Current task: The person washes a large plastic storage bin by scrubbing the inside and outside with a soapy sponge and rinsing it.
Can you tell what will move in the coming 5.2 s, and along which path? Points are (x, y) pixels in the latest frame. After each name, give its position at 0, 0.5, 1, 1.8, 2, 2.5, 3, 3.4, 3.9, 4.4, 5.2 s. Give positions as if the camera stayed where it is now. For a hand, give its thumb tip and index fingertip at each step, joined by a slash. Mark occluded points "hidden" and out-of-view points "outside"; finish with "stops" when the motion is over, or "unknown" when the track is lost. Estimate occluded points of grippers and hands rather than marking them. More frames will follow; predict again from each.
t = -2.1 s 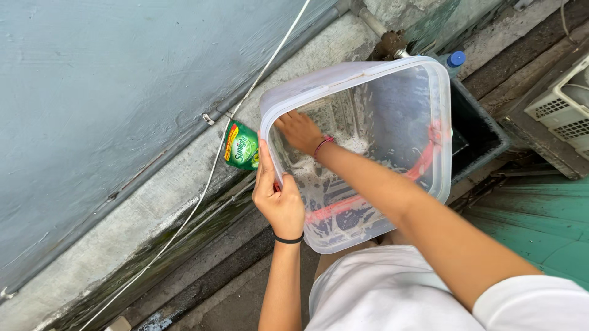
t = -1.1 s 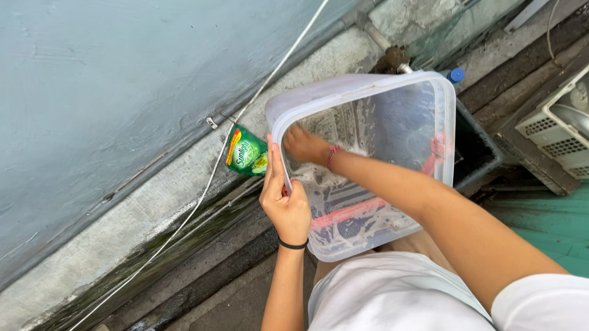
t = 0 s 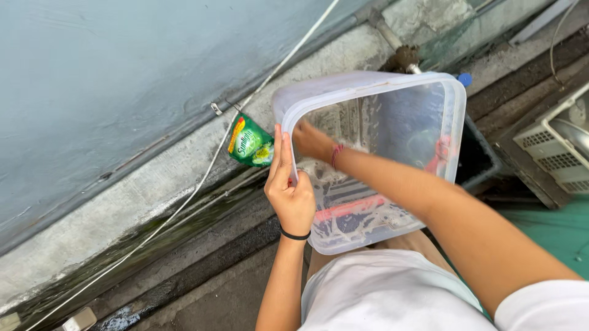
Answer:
clear plastic bin with orange handle: (370, 158) (367, 156) (373, 152) (373, 153) (374, 158) (370, 158) (365, 156) (365, 157) (361, 156) (362, 153) (351, 149)
left hand: (296, 172)/(285, 129) (301, 169)/(287, 128) (304, 174)/(293, 132) (304, 173)/(291, 131) (304, 173)/(292, 131) (304, 172)/(292, 131) (302, 172)/(291, 131) (304, 175)/(293, 134) (303, 176)/(293, 138) (302, 172)/(291, 135) (298, 168)/(287, 129)
right hand: (307, 144)/(303, 134) (335, 109)/(329, 97) (337, 114)/(336, 109) (315, 123)/(308, 109) (316, 136)/(309, 128) (323, 139)/(315, 126) (345, 135)/(350, 120) (351, 122)/(348, 118) (337, 159)/(328, 148) (294, 184)/(288, 162) (359, 160)/(357, 149)

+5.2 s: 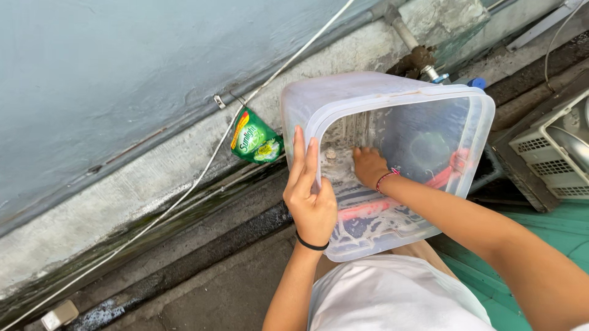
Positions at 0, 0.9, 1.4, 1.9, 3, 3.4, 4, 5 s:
clear plastic bin with orange handle: (382, 162) (379, 152) (375, 151) (394, 161) (410, 167) (413, 178) stops
steel wool scrubber: hidden hidden hidden hidden (345, 102) (317, 111) hidden hidden
left hand: (320, 178)/(314, 136) (323, 176)/(320, 135) (329, 183)/(334, 150) (329, 178)/(328, 136) (326, 169)/(323, 119) (328, 171)/(319, 119) (334, 159)/(318, 125) (334, 162)/(329, 126)
right hand: (361, 165)/(359, 153) (368, 226)/(348, 210) (344, 155)/(339, 142) (347, 128)/(347, 127) (357, 78)/(343, 81) (319, 83)/(312, 90) (299, 149)/(298, 146) (345, 107)/(354, 93)

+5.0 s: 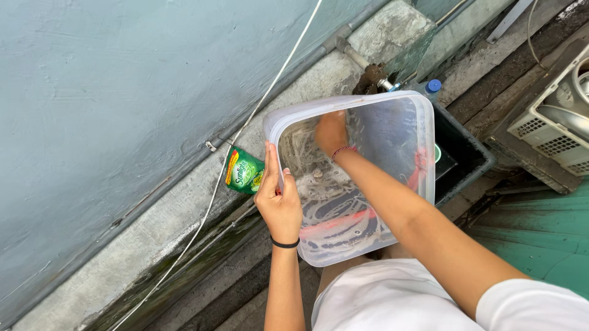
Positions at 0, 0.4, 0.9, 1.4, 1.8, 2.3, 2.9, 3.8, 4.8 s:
clear plastic bin with orange handle: (352, 175) (354, 178) (355, 179) (347, 181) (338, 161) (346, 132) (357, 101) (379, 66) (358, 86)
steel wool scrubber: hidden (343, 113) (342, 120) (341, 132) (386, 85) (422, 76) (428, 93) hidden hidden
left hand: (285, 172)/(270, 144) (284, 174)/(270, 146) (286, 176)/(272, 148) (281, 162)/(269, 132) (313, 126)/(310, 88) (314, 195)/(279, 178) (366, 159)/(340, 116) (373, 143)/(399, 81) (352, 164)/(357, 125)
right hand: (320, 125)/(325, 112) (333, 104)/(339, 103) (320, 112)/(320, 109) (344, 142)/(347, 126) (359, 94)/(375, 85) (397, 84)/(399, 82) (404, 92)/(402, 86) (309, 162)/(302, 158) (300, 168)/(286, 163)

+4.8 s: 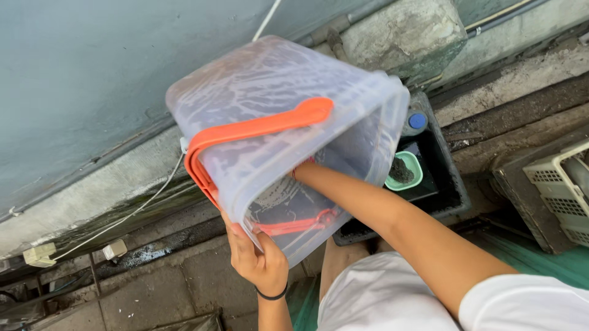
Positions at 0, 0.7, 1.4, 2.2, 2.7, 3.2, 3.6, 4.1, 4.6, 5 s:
clear plastic bin with orange handle: (290, 143) (277, 144) (276, 145) (286, 146) (282, 152) (276, 147) (279, 146) (262, 159) (272, 158) (285, 146)
left hand: (251, 230)/(227, 224) (236, 227)/(197, 210) (243, 231)/(220, 216) (259, 239)/(252, 243) (263, 242)/(250, 253) (247, 244)/(212, 250) (246, 242)/(210, 247) (226, 241)/(177, 244) (241, 247)/(194, 250) (269, 242)/(229, 244)
right hand: (266, 163)/(256, 153) (223, 162)/(217, 157) (284, 170)/(274, 161) (279, 223)/(269, 211) (284, 207)/(273, 193) (285, 230)/(267, 215) (304, 202)/(284, 182) (285, 235)/(261, 230) (301, 255)/(277, 242) (266, 205)/(257, 193)

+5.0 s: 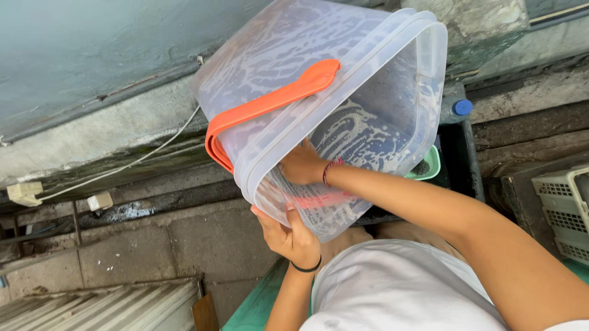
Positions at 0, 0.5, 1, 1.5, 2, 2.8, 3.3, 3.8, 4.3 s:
clear plastic bin with orange handle: (324, 112) (330, 114) (332, 127) (320, 133) (320, 129) (341, 118) (349, 119) (332, 116) (339, 118)
left hand: (288, 210)/(249, 203) (303, 213)/(301, 211) (299, 212)/(297, 200) (288, 211)/(292, 194) (280, 200)/(286, 165) (303, 201)/(322, 173) (286, 185)/(296, 165) (271, 189)/(244, 170) (280, 197)/(260, 174)
right hand: (282, 175)/(273, 162) (306, 161)/(305, 149) (317, 146)/(312, 131) (325, 150)/(314, 136) (321, 167)/(320, 139) (284, 165)/(277, 149) (290, 142)/(290, 134) (290, 131)/(281, 118) (264, 131)/(265, 122)

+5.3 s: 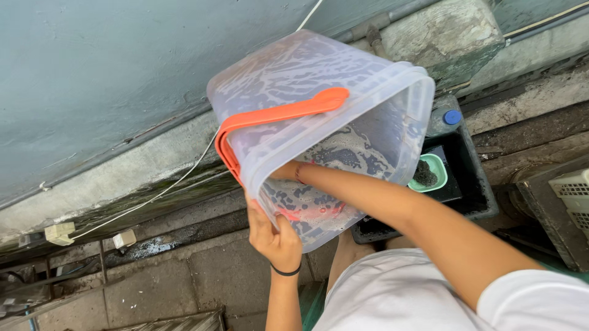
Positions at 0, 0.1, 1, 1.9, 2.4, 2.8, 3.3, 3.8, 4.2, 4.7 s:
clear plastic bin with orange handle: (319, 136) (319, 139) (314, 149) (277, 161) (258, 167) (232, 185) (217, 193) (232, 190) (231, 195) (255, 207)
steel wool scrubber: hidden hidden hidden (393, 156) (377, 201) hidden hidden hidden hidden hidden
left hand: (273, 216)/(248, 197) (274, 215)/(248, 198) (267, 210)/(269, 186) (216, 225)/(193, 205) (199, 219)/(196, 205) (197, 223)/(196, 217) (192, 231)/(186, 221) (193, 226)/(188, 217) (188, 226)/(183, 221) (197, 223)/(191, 212)
right hand: (253, 159)/(252, 158) (261, 162)/(261, 158) (307, 177)/(298, 161) (383, 151)/(388, 135) (356, 180)/(383, 176) (324, 165)/(326, 153) (319, 165)/(318, 154) (307, 162)/(303, 151) (283, 167)/(278, 155) (304, 150)/(307, 135)

